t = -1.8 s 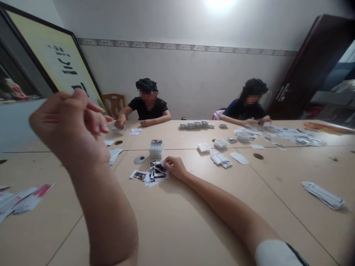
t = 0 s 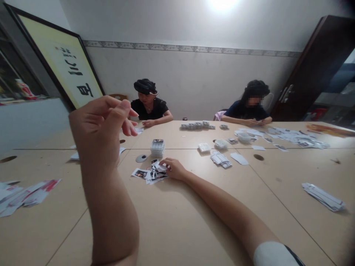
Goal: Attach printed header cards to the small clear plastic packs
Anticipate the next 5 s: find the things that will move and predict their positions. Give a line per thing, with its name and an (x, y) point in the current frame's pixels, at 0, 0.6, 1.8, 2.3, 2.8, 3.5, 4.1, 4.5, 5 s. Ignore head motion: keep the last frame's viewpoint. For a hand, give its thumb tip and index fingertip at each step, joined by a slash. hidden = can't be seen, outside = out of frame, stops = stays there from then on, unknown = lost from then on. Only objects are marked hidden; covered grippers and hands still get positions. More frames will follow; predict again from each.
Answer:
left hand: (129, 106)/(134, 116) (126, 105)/(131, 116) (159, 163)/(154, 169) (155, 163)/(152, 166) (156, 163)/(152, 169) (151, 160)/(150, 161) (158, 165)/(154, 165) (155, 164)/(155, 161) (161, 166)/(161, 166)
right hand: (169, 170)/(159, 167) (163, 168)/(158, 166) (162, 172)/(155, 170) (159, 173)/(159, 170) (159, 170)/(160, 169) (161, 164)/(162, 165) stops

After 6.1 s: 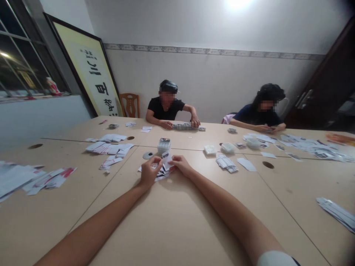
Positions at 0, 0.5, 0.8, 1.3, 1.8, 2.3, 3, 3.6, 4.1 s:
black printed header card sticker: (165, 157) (162, 157) (167, 156) (209, 140) (209, 144) (202, 164) (188, 160) (179, 146) (176, 135)
white sticker backing paper: hidden (168, 157) (175, 157) (219, 143) (232, 160) (232, 205) (225, 181) (203, 158) (196, 155)
left hand: (162, 161)/(161, 163) (157, 157)/(156, 158) (160, 158)/(160, 159) (200, 136)/(198, 139) (202, 136)/(199, 138) (186, 153)/(185, 160) (174, 153)/(180, 158) (159, 143)/(159, 143) (156, 132)/(153, 132)
right hand: (167, 160)/(167, 162) (171, 156)/(170, 157) (177, 155)/(177, 158) (225, 142)/(226, 145) (236, 154)/(234, 154) (224, 149)/(235, 171) (208, 141)/(225, 167) (205, 132)/(210, 146) (204, 131)/(210, 144)

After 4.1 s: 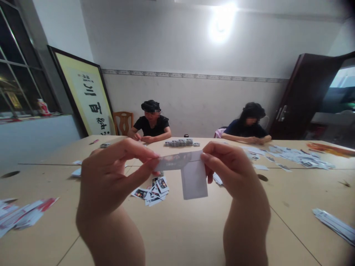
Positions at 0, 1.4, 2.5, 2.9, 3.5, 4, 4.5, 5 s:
black printed header card sticker: (175, 161) (168, 141) (194, 135) (196, 134) (192, 143) (194, 142) stops
left hand: (157, 159)/(155, 161) (164, 138)/(162, 136) (195, 141)/(196, 142) (194, 138)/(192, 137) (189, 141)/(190, 140) (190, 144)/(184, 140) (191, 142)/(190, 134) (191, 141)/(190, 136)
right hand: (200, 155)/(206, 167) (237, 142)/(236, 143) (193, 135)/(195, 139) (195, 134)/(197, 138) (193, 142)/(196, 143) (200, 138)/(196, 137) (194, 136)/(197, 136) (195, 136)/(198, 136)

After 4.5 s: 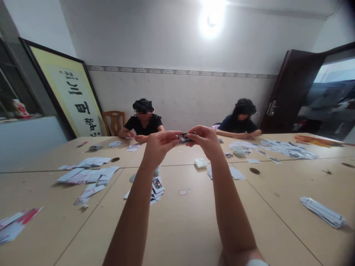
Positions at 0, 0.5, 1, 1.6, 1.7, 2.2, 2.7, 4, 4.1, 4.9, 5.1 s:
black printed header card sticker: (185, 137) (186, 138) (187, 139) (205, 142) (204, 147) (202, 143) (179, 122) (200, 113) (196, 115) (190, 117) (195, 115)
small clear plastic pack: (200, 162) (200, 162) (200, 162) (200, 162) (200, 162) (199, 163) (182, 150) (181, 134) (182, 133) (185, 140) (187, 133)
left hand: (182, 141)/(182, 132) (183, 140)/(181, 134) (184, 142)/(183, 132) (180, 137)/(175, 127) (180, 137)/(177, 129) (180, 139)/(179, 134) (182, 141)/(178, 135) (179, 137)/(181, 138) (179, 136)/(183, 140) (188, 137)/(183, 128) (190, 135)/(186, 131)
right hand: (186, 134)/(189, 134) (187, 134)/(190, 134) (189, 135)/(191, 135) (196, 152)/(202, 143) (196, 154)/(200, 149) (195, 155)/(199, 144) (186, 160)/(183, 120) (192, 133)/(201, 112) (193, 131)/(199, 113) (189, 140)/(192, 116) (190, 133)/(196, 113)

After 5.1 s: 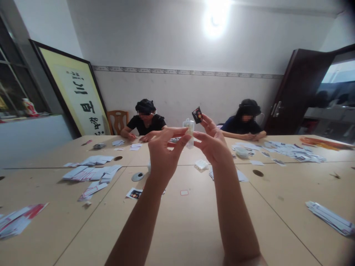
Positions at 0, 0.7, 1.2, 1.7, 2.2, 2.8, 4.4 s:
black printed header card sticker: (197, 115) (199, 120) (201, 121) (191, 120) (188, 120) (192, 123) (195, 121)
small clear plastic pack: (190, 133) (188, 134) (184, 137) (180, 134) (181, 135) (183, 132) (187, 143)
left hand: (193, 134)/(188, 131) (187, 138)/(190, 133) (182, 135)/(181, 130) (178, 135)/(180, 131) (181, 133)/(175, 122) (183, 136)/(187, 129) unknown
right hand: (192, 133)/(198, 113) (187, 129)/(201, 115) (183, 127)/(204, 120) (182, 128)/(194, 115) (190, 125)/(192, 120) (188, 126)/(194, 126) (197, 128)/(199, 118)

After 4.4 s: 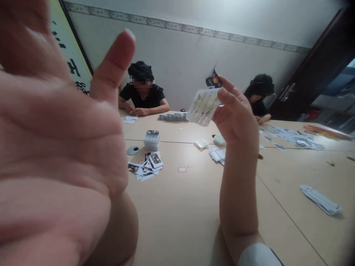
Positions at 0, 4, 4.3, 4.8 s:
black printed header card sticker: (214, 79) (208, 80) (209, 80) (200, 84)
small clear plastic pack: (204, 107) (200, 115) (202, 115) (195, 124)
right hand: (217, 89)/(218, 76) (211, 102)/(207, 78) (215, 101)/(210, 76) (200, 112)/(198, 83)

